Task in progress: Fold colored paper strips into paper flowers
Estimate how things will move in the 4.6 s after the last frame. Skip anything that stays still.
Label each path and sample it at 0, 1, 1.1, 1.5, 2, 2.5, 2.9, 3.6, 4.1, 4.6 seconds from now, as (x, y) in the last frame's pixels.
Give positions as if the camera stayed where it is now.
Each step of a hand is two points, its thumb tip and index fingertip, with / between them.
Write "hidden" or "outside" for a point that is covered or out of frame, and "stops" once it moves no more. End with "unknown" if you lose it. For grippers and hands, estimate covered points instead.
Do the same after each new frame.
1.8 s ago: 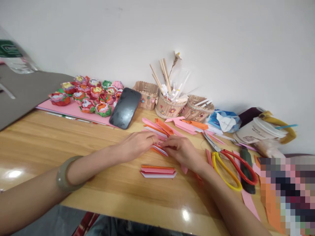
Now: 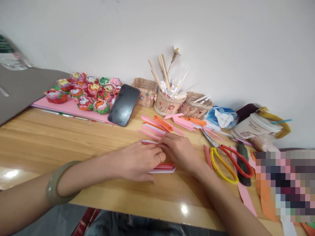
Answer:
bundle of folded orange, pink and white paper strips: (154, 144) (161, 149) (161, 149) (159, 147) (158, 146) (159, 148) (154, 148) (151, 148) (145, 148) (146, 150)
left hand: (156, 180)/(158, 162) (153, 156)/(155, 153) (152, 152)/(155, 151) (153, 146)/(155, 148) (153, 143)/(157, 143) (151, 146)/(152, 147) (149, 150)/(152, 149) (145, 150)/(150, 146) (137, 152)/(137, 136) (141, 155)/(138, 137)
right hand: (162, 145)/(161, 148) (160, 145)/(159, 147) (160, 145)/(159, 147) (160, 144)/(159, 146) (161, 144)/(158, 146) (160, 146)/(158, 148) (161, 150)/(157, 151) (160, 154)/(153, 144) (161, 154)/(153, 144) (160, 157)/(152, 144)

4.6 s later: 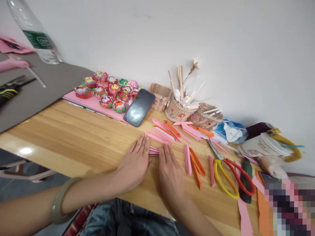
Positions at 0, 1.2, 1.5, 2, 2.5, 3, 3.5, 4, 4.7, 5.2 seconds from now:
bundle of folded orange, pink and white paper strips: (154, 151) (152, 152) (153, 152) (152, 152) (153, 152) (153, 153) (156, 155) (159, 156) (181, 139) (199, 135)
left hand: (148, 156)/(148, 139) (144, 150)/(144, 152) (138, 148)/(138, 149) (144, 151)/(143, 151) (138, 147)/(141, 148) (142, 154)/(147, 145) (152, 157)/(152, 152) (161, 163)/(162, 152) (186, 129)/(183, 126) (211, 134)/(204, 137)
right hand: (166, 160)/(160, 147) (165, 161)/(160, 148) (165, 162)/(160, 148) (166, 162)/(160, 148) (166, 162)/(160, 148) (166, 164)/(160, 149) (169, 166)/(163, 148) (170, 167)/(168, 150) (184, 141)/(172, 147) (203, 139)/(195, 147)

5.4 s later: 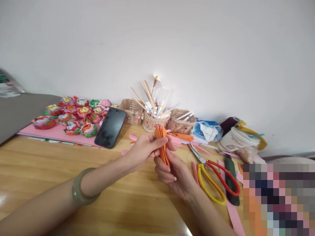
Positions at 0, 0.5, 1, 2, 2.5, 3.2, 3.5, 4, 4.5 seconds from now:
bundle of folded orange, pink and white paper strips: (162, 145) (155, 139) (156, 142) (161, 142) (159, 140) (159, 142) (160, 147) (158, 141) (162, 141)
left hand: (170, 138)/(170, 145) (160, 130)/(164, 134) (160, 136)/(164, 140) (168, 145)/(169, 149) (166, 142)/(164, 148) (168, 149)/(166, 146) (166, 157)/(167, 148) (165, 141)/(160, 144) (162, 141)/(157, 135)
right hand: (165, 147)/(158, 157) (155, 153)/(163, 140) (162, 155)/(161, 158) (166, 153)/(163, 161) (162, 150)/(159, 156) (163, 154)/(165, 164) (168, 162)/(170, 173) (160, 155)/(155, 144) (174, 150)/(167, 147)

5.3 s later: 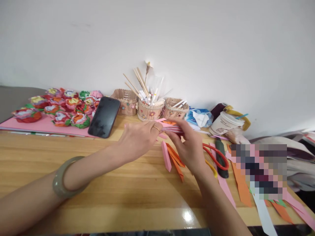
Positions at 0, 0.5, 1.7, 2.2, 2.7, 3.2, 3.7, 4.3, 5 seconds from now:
bundle of folded orange, pink and white paper strips: (165, 128) (167, 129) (162, 135) (156, 127) (156, 119) (208, 100) (193, 98) (187, 100) (184, 99)
thin wire: hidden hidden hidden (211, 127) (217, 105) (214, 102) (205, 106) (201, 103) (193, 111)
left hand: (155, 132)/(156, 128) (160, 132)/(157, 130) (155, 136)/(159, 136) (154, 129)/(158, 131) (158, 120)/(157, 128) (207, 98)/(210, 107) (191, 99)/(195, 106) (187, 102)/(188, 110) (183, 101)/(185, 108)
right hand: (166, 130)/(165, 121) (172, 129)/(164, 125) (203, 133)/(201, 137) (215, 121)/(212, 128) (225, 98)/(219, 103) (212, 96)/(208, 104) (209, 101)/(205, 108) (203, 100)/(200, 109) (210, 111)/(200, 106)

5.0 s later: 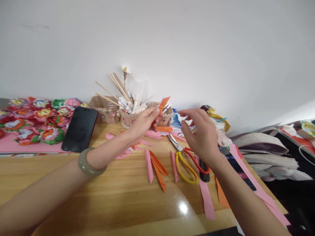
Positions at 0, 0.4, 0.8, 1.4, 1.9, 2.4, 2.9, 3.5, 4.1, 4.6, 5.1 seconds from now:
bundle of folded orange, pink and white paper strips: (161, 108) (162, 108) (164, 112) (160, 110) (160, 106) (153, 113) (151, 117) (155, 119) (154, 112) (150, 115) (152, 117)
thin wire: (173, 118) (168, 123) (168, 122) (177, 120) (177, 116) (173, 126) (170, 134) (187, 119) (187, 95) (147, 124) (151, 123)
scissors with red and yellow handles: (187, 159) (187, 159) (187, 159) (187, 159) (187, 159) (187, 159) (187, 159) (193, 152) (187, 159) stops
left hand: (161, 109)/(162, 117) (162, 110)/(163, 118) (165, 114)/(166, 122) (162, 109)/(160, 119) (158, 106)/(160, 114) (153, 114)/(152, 123) (153, 118)/(152, 127) (158, 120)/(157, 129) (154, 113)/(156, 122) (148, 116)/(148, 125) (150, 117)/(150, 128)
right hand: (185, 120)/(176, 116) (172, 122)/(168, 124) (172, 121)/(170, 124) (200, 123)/(200, 128) (199, 119)/(199, 124) (174, 138)/(170, 138) (173, 134)/(171, 136) (191, 116)/(191, 120) (183, 93)/(184, 102) (147, 121)/(148, 125) (151, 120)/(153, 126)

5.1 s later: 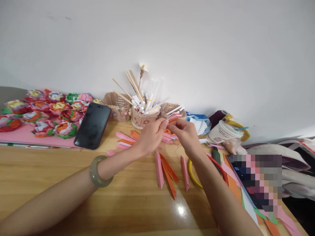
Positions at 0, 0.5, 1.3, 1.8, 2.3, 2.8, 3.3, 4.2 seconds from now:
bundle of folded orange, pink and white paper strips: (168, 121) (171, 121) (180, 130) (184, 145) (177, 137) (179, 132) (183, 129) (181, 129)
thin wire: (167, 127) (170, 130) (179, 139) (183, 137) (176, 130) (175, 131) (181, 138) (178, 125)
left hand: (167, 121)/(165, 131) (169, 118)/(168, 124) (181, 126)/(176, 134) (188, 141)/(180, 145) (177, 135)/(174, 136) (178, 129)/(175, 130) (179, 127)/(180, 133) (178, 125)/(179, 124)
right hand: (167, 124)/(168, 130) (173, 128)/(171, 132) (183, 137)/(183, 142) (183, 143)/(183, 145) (180, 132)/(179, 136) (182, 138)/(180, 142) (184, 134)/(177, 127) (184, 128)/(181, 134)

